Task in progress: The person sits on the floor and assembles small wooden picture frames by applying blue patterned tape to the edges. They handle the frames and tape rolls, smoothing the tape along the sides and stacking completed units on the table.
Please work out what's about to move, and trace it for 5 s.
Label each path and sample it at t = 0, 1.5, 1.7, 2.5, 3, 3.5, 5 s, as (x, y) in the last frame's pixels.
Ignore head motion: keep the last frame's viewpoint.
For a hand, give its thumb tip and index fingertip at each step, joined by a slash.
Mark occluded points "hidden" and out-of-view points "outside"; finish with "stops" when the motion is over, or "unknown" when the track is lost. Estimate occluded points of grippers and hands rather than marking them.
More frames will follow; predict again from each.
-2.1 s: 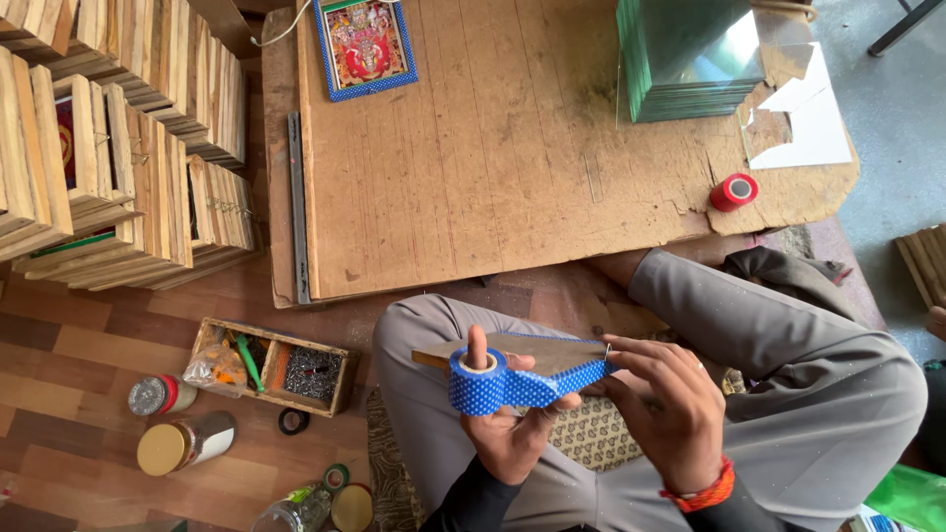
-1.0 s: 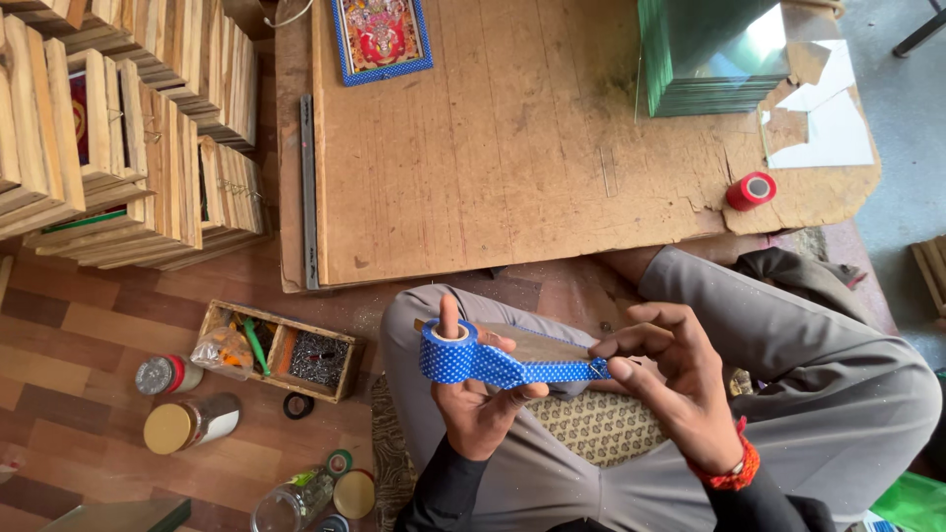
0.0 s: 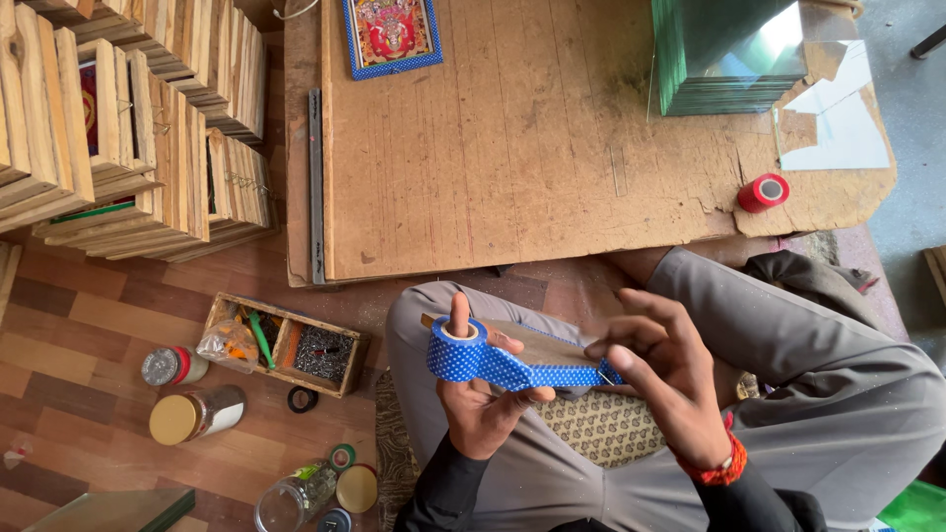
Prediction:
blue polka-dot tape roll: (457, 349) (460, 214) (468, 221) (491, 250) (489, 262) (465, 265) (405, 308)
picture frame with blue taped edges: (538, 355) (592, 298) (595, 304) (556, 362) (553, 355) (547, 342) (527, 321)
left hand: (545, 400)/(457, 301) (496, 219)/(461, 182) (516, 235)/(470, 191) (537, 278)/(501, 214) (533, 289)/(498, 226) (502, 278)/(465, 223) (469, 301)/(392, 269)
right hand: (620, 361)/(630, 304) (662, 324)/(667, 301) (665, 331)/(671, 310) (657, 379)/(640, 371) (639, 392)/(618, 347) (512, 293)/(522, 280) (593, 364)/(622, 306)

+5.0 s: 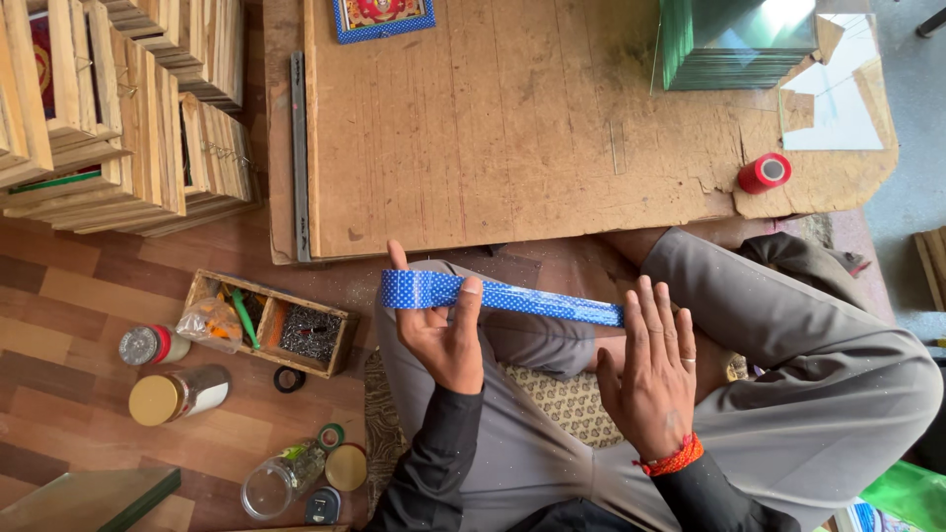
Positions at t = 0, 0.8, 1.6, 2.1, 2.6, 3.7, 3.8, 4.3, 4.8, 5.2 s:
blue polka-dot tape roll: (404, 290) (401, 305) (408, 297) (555, 257) (452, 158) (468, 181) (473, 188) (497, 194) (506, 214) (500, 270)
picture frame with blue taped edges: (532, 303) (532, 322) (548, 322) (541, 320) (550, 276) (564, 282) (557, 289) (566, 305) (572, 315) (579, 348)
left hand: (471, 283)/(390, 248) (438, 328)/(379, 269) (470, 300)/(388, 262) (616, 315)/(589, 223) (478, 178)/(456, 111) (529, 211)/(469, 135) (533, 213)/(474, 138) (553, 224)/(505, 148) (550, 245)/(513, 171) (566, 319)/(502, 227)
right hand: (600, 347)/(632, 288) (475, 327)/(467, 291) (632, 348)/(637, 322) (579, 360)/(596, 328) (586, 310)/(588, 292) (676, 256)/(646, 256) (651, 268)/(639, 263) (657, 335)/(643, 266) (565, 269)/(563, 222) (605, 314)/(604, 317)

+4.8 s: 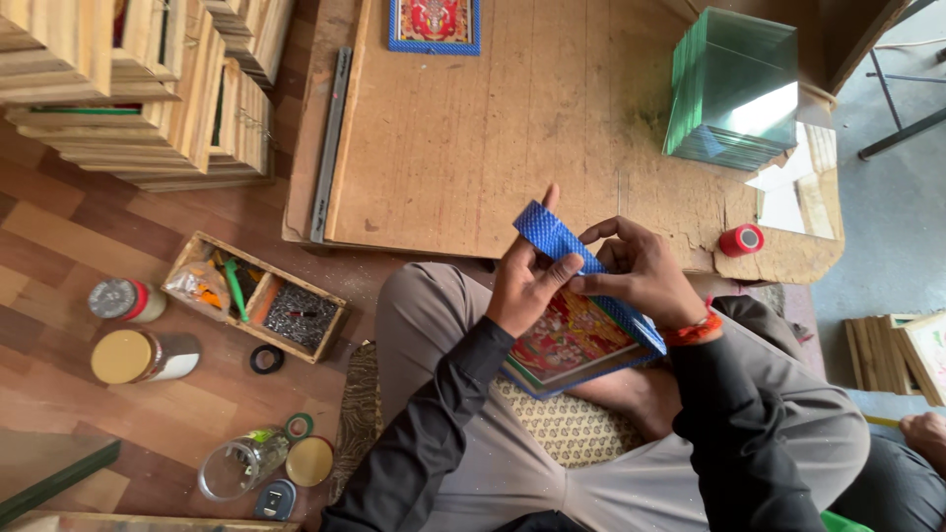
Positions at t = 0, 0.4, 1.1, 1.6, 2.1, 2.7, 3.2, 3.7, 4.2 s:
blue polka-dot tape roll: (538, 226) (523, 276) (437, 323) (443, 325) (431, 334) (437, 328) (437, 325) (436, 326) (440, 341)
picture frame with blue taped edges: (579, 328) (580, 359) (513, 354) (532, 365) (543, 378) (536, 378) (533, 372) (530, 372) (542, 362)
thin glass cutting sliver: (624, 193) (624, 193) (624, 193) (624, 193) (624, 193) (598, 208) (486, 324) (472, 330) hidden
left hand: (576, 259)/(548, 190) (580, 328)/(528, 238) (489, 333)/(437, 287) (497, 334)/(446, 290) (489, 345)/(427, 298) (500, 364)/(441, 300) (509, 360)/(439, 293) (509, 360)/(435, 293) (511, 347)/(428, 308)
right hand: (577, 286)/(580, 245) (606, 333)/(602, 337) (530, 377)/(524, 327) (616, 422)/(594, 371) (638, 322)/(652, 290) (609, 210)/(599, 204) (520, 318)/(490, 316) (506, 328)/(475, 328) (555, 250)/(539, 215)

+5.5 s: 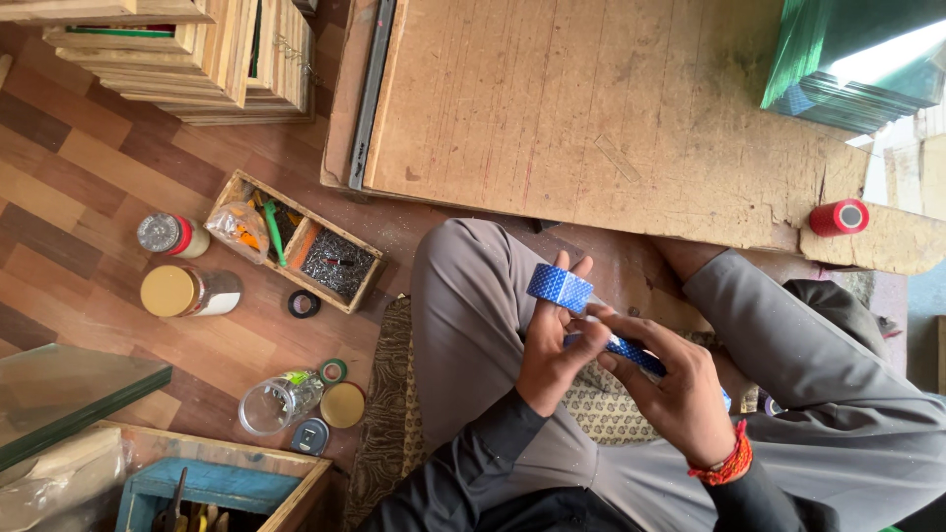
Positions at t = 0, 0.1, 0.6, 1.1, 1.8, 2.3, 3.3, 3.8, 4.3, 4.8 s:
blue polka-dot tape roll: (557, 287) (559, 283) (517, 286) (541, 302) (589, 341) (425, 158) (411, 152) stops
picture frame with blue taped edges: (636, 355) (635, 356) (608, 367) (611, 388) (618, 423) (619, 365) outside outside stops
left hand: (601, 330)/(563, 251) (612, 331)/(569, 256) (586, 335)/(519, 250) (577, 343)/(561, 278) (608, 434)/(596, 308) (468, 210)/(424, 165) outside outside outside outside
right hand: (604, 365)/(606, 327) (605, 363)/(611, 329) (646, 396)/(645, 360) (663, 420)/(692, 403) (597, 447)/(603, 411) (674, 410)/(696, 382) (627, 288)/(646, 261) (629, 258)/(636, 232) (637, 183)/(628, 165) (710, 222)/(735, 199)

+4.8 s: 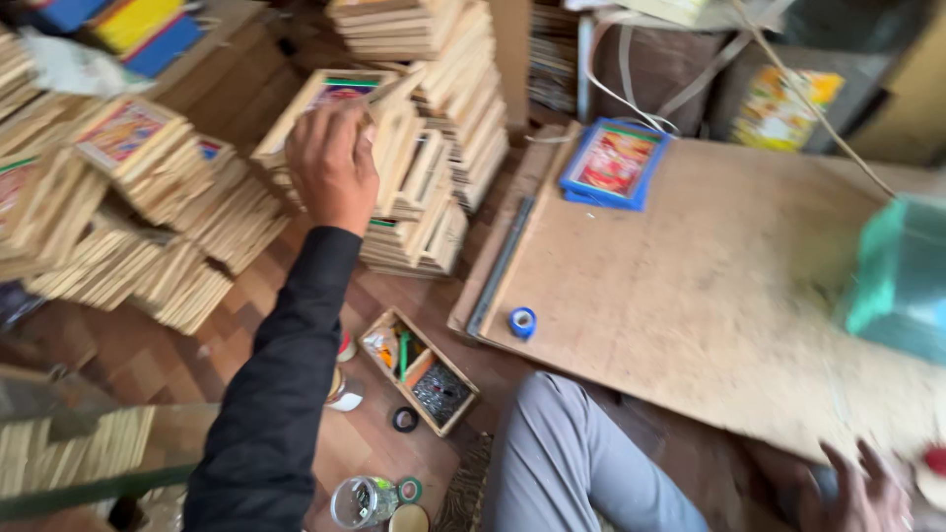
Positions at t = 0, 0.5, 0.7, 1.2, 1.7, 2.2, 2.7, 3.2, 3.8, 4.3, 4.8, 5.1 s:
bare wooden frame with red picture: (328, 115) (661, 313) (693, 295) (666, 340) (684, 355) stops
clear glass pane: hidden outside outside outside (892, 431) (798, 383) (767, 405) (806, 432) (871, 476) (684, 361) (680, 366) (680, 370)
left hand: (369, 136)/(360, 108) (625, 248)/(611, 248) (642, 280)/(636, 273) (611, 390)/(615, 368) (714, 426)/(716, 392) (754, 367)/(761, 340) (730, 352)/(733, 326) (773, 370)/(769, 331) (700, 434)/(683, 380) (611, 372)/(606, 338) (605, 382)/(608, 375) (607, 380)/(605, 349)
right hand: (801, 443)/(827, 425) (823, 477)/(856, 451) (896, 415)/(894, 399) (880, 344)/(879, 335) outside (784, 428)/(793, 371) (768, 415)/(789, 376) outside/(780, 476) outside/(911, 501) (738, 418)/(756, 385) (740, 442)/(736, 425) (735, 443)/(732, 426)

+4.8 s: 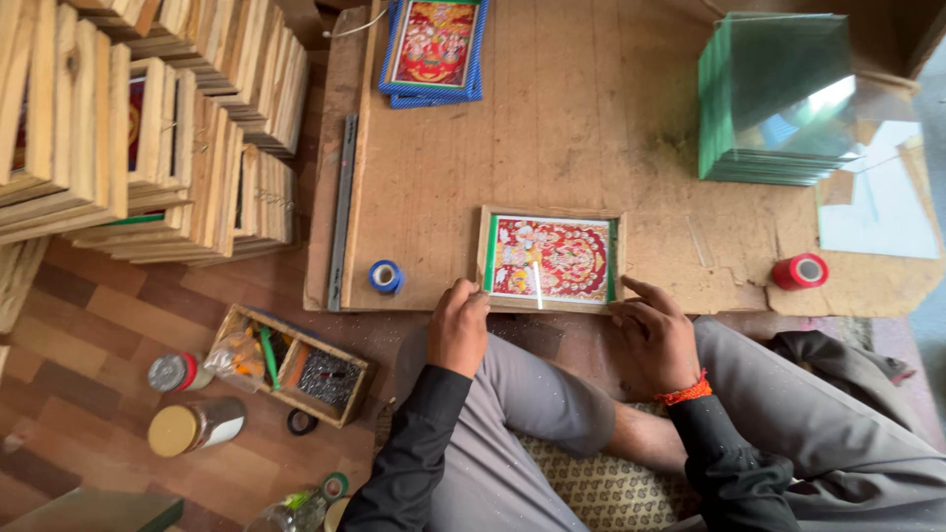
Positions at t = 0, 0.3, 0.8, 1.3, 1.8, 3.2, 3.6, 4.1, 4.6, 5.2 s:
bare wooden frame with red picture: (550, 259) (551, 261) (555, 268) (556, 268) (529, 266) (513, 267) (513, 271) (539, 285) (549, 283) (540, 287)
clear glass pane: (550, 267) (552, 271) (558, 289) (605, 333) (656, 299) (663, 242) (663, 242) (663, 242) (663, 242) (670, 245)
left hand: (485, 305)/(486, 297) (488, 302)/(476, 271) (487, 299)/(484, 274) (496, 239)/(495, 216) (473, 227)/(482, 197) (543, 381)/(550, 337) (494, 345)/(486, 302) (484, 326)/(450, 270) (521, 250)/(496, 205) (469, 306)/(456, 273)
right hand: (621, 319)/(614, 305) (617, 322)/(611, 308) (623, 333)/(638, 309) (669, 366)/(685, 331) (710, 358)/(724, 327) (593, 362)/(593, 342) (549, 334)/(563, 319) (581, 352)/(595, 336) (607, 350)/(626, 331) (696, 309)/(706, 293)

